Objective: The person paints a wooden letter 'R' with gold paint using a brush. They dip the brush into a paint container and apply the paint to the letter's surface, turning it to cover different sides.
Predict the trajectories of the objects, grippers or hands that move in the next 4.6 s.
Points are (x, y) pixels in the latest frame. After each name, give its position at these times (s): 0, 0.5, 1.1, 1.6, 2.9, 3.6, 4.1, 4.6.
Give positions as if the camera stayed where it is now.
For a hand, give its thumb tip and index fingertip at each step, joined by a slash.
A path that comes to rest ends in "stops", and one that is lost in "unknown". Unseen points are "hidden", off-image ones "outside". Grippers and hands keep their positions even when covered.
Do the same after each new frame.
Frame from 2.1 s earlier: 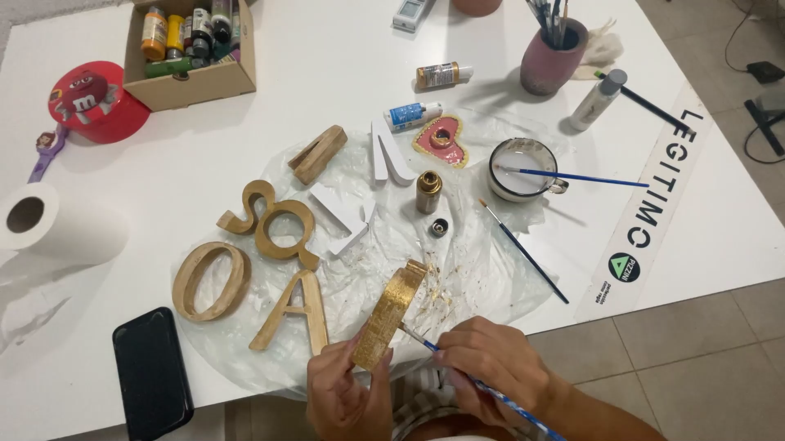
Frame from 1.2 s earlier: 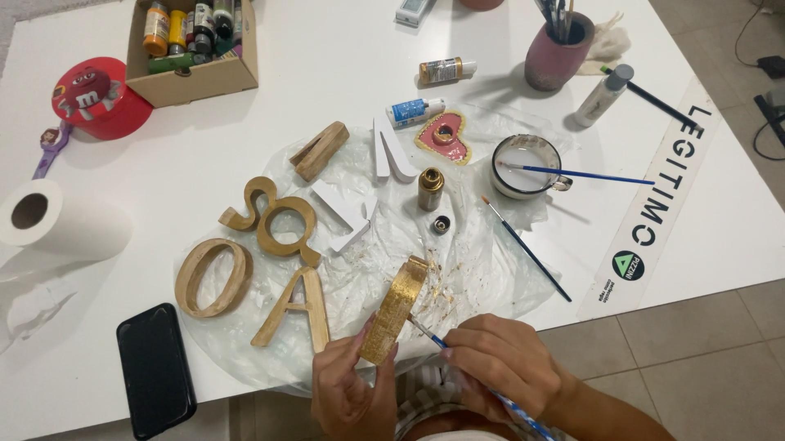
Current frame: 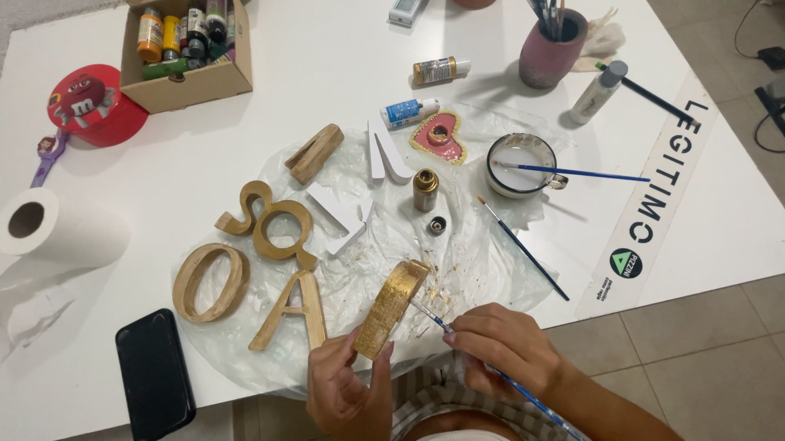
gold-painted wooden letter R: (390, 310) (393, 310) (403, 311) (405, 314) (384, 296) (395, 300) (365, 288) (376, 293)
paint-stained blue paintbrush: (497, 371) (490, 377) (517, 340) (517, 370) (503, 370) (475, 389) (570, 369) (552, 363)
left hand: (389, 340)/(358, 335) (390, 338)/(361, 342) (396, 339)/(370, 336) (400, 342)/(372, 339) (369, 338)/(341, 315) (382, 343)/(355, 326) (354, 332)/(325, 300) (369, 343)/(334, 322)
right hand: (463, 350)/(451, 337) (453, 359)/(447, 340) (465, 340)/(454, 327) (458, 340)/(451, 334) (454, 356)/(442, 345) (426, 369)/(416, 364) (551, 359)/(552, 349) (503, 346)/(508, 341)

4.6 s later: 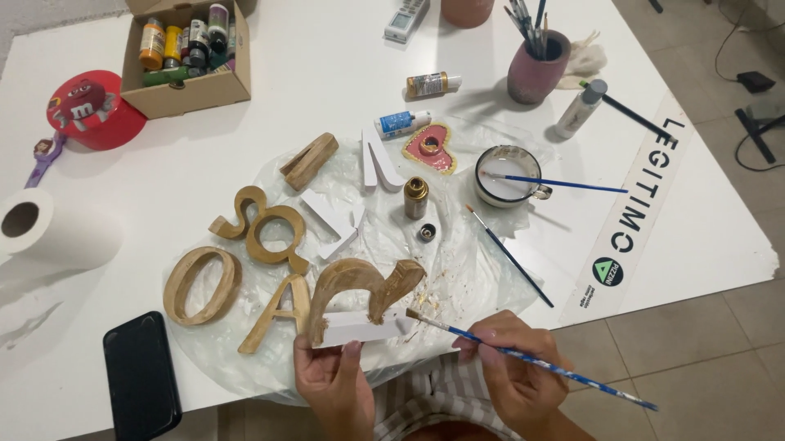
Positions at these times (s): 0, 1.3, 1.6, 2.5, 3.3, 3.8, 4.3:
gold-painted wooden letter R: (363, 294) (360, 291) (365, 280) (376, 296) (429, 354) stops
paint-stained blue paintbrush: (527, 358) (499, 168) (533, 270) (497, 326) (456, 269) (463, 273) (473, 286)
left hand: (355, 342)/(321, 323) (367, 333)/(329, 333) (364, 324)/(323, 311) (366, 335)/(336, 311) (383, 363)/(388, 331) stops
right hand: (482, 342)/(486, 337) (467, 169)/(466, 174) (492, 260)/(495, 265) (449, 324)/(445, 324) (441, 286)/(427, 293) (447, 289)/(432, 297) (452, 303)/(438, 310)

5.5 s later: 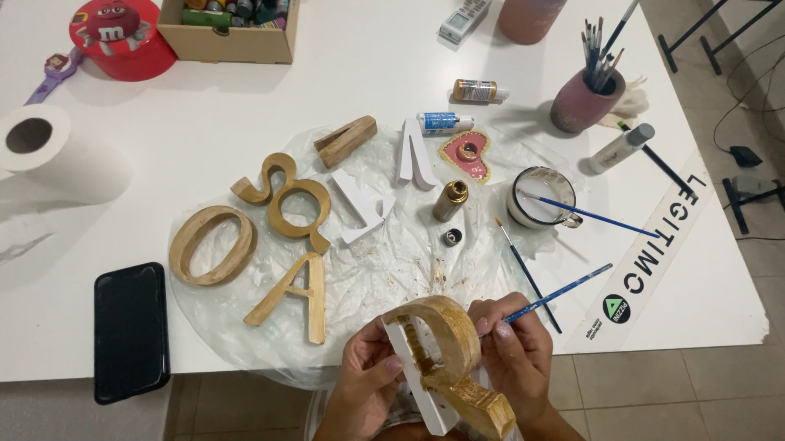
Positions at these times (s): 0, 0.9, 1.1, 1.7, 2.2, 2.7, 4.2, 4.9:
paint-stained blue paintbrush: (521, 312) (542, 346) (535, 343) (536, 336) (536, 323) (534, 322) (546, 325) (548, 335)
right hand: (500, 325)/(481, 331) (497, 344)/(479, 342) (489, 345)/(471, 338) (497, 341)/(478, 336) (506, 336)/(490, 340) (499, 328)/(478, 324) (512, 329)/(494, 332) (507, 346)/(489, 356)

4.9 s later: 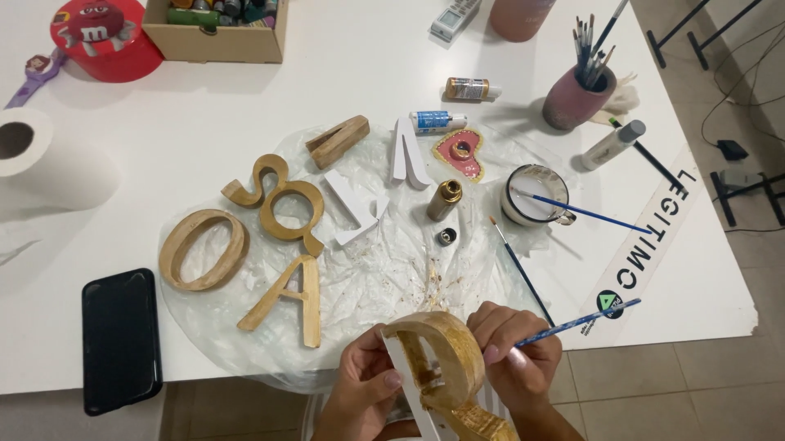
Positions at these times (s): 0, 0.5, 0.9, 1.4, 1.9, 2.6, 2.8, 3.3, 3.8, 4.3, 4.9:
gold-painted wooden letter R: (448, 374) (448, 378) (440, 359) (413, 330) (411, 327) (417, 343) (432, 358) (439, 374) (441, 376) (436, 366) (426, 359)
paint-stained blue paintbrush: (545, 334) (535, 325) (558, 302) (507, 400) (494, 400) (657, 350) (503, 285) (462, 295) (475, 291) (576, 222) (529, 208)
left hand: (403, 373)/(407, 343) (404, 377)/(402, 351) (398, 372)/(393, 334) (395, 359)/(369, 341) (393, 358)/(367, 343) (383, 363)/(373, 328) (393, 367)/(391, 331) (400, 367)/(405, 338) (402, 370)/(404, 334) (396, 369)/(393, 332) (387, 363)/(383, 325)
right hand: (503, 347)/(485, 357) (502, 345)/(485, 355) (534, 306)/(523, 313) (488, 394)/(481, 385) (472, 391)/(464, 384) (631, 341)/(625, 345) (494, 285)/(486, 296) (455, 298)/(449, 312) (470, 292)/(464, 304) (532, 208)/(529, 202) (491, 197)/(485, 195)

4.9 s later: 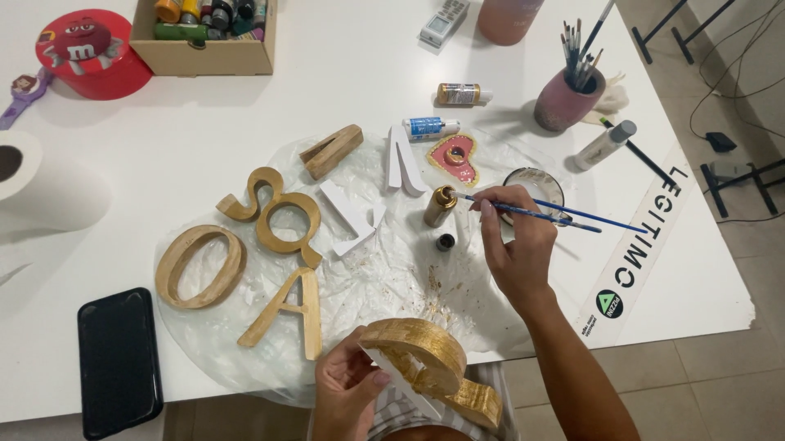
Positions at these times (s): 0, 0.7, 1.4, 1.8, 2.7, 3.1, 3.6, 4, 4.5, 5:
gold-painted wooden letter R: (428, 365) (439, 369) (450, 380) (451, 378) (449, 379) (448, 377) (448, 377) (446, 377) (412, 338) (409, 336)
paint-stained blue paintbrush: (525, 211) (523, 275) (509, 285) (511, 281) (521, 275) (515, 298) (528, 324) (534, 328) (621, 382) (520, 410)
left hand: (390, 372)/(384, 333) (397, 371)/(394, 339) (408, 378)/(409, 352) (408, 376)/(408, 345) (405, 377)/(406, 341) (404, 377)/(404, 343) (403, 376)/(403, 341) (403, 377)/(400, 343) (385, 362)/(370, 342) (392, 357)/(369, 338)
right hand: (487, 201)/(480, 199) (501, 299)/(483, 313) (487, 317)/(469, 336) (489, 309)/(468, 325) (508, 284)/(487, 294) (487, 306)/(471, 309) (502, 320)/(488, 324) (502, 325)/(485, 330) (583, 366)/(571, 378) (484, 392)/(488, 375)

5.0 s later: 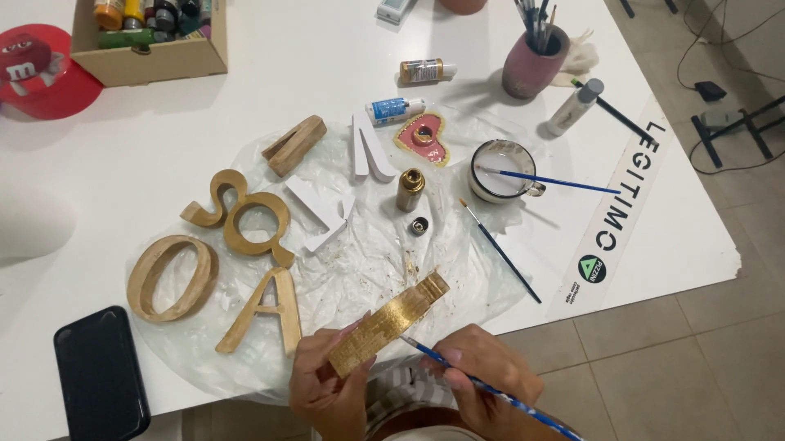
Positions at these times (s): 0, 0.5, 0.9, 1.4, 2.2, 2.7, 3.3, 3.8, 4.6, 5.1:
gold-painted wooden letter R: (388, 323) (390, 326) (389, 328) (390, 330) (391, 333) (390, 333) (391, 331) (390, 330) (354, 312) (350, 308)
paint-stained blue paintbrush: (488, 387) (516, 384) (509, 394) (513, 395) (514, 393) (504, 400) (472, 408) (464, 410) (503, 182) (483, 172)
left hand: (373, 346)/(347, 330) (374, 347)/(345, 338) (376, 352)/(343, 340) (377, 348)/(347, 345) (374, 352)/(350, 338) (378, 358)/(348, 346) (375, 354)/(351, 338) (363, 370)/(350, 342) (351, 352)/(316, 330) (347, 345)/(309, 327)
right hand: (452, 373)/(455, 356) (459, 357)/(453, 352) (452, 378)/(442, 365) (453, 373)/(440, 365) (453, 367)/(441, 362) (456, 384)/(438, 370) (468, 412)/(451, 400) (461, 414)/(445, 407) (465, 172)/(462, 173) (449, 165)/(444, 170)

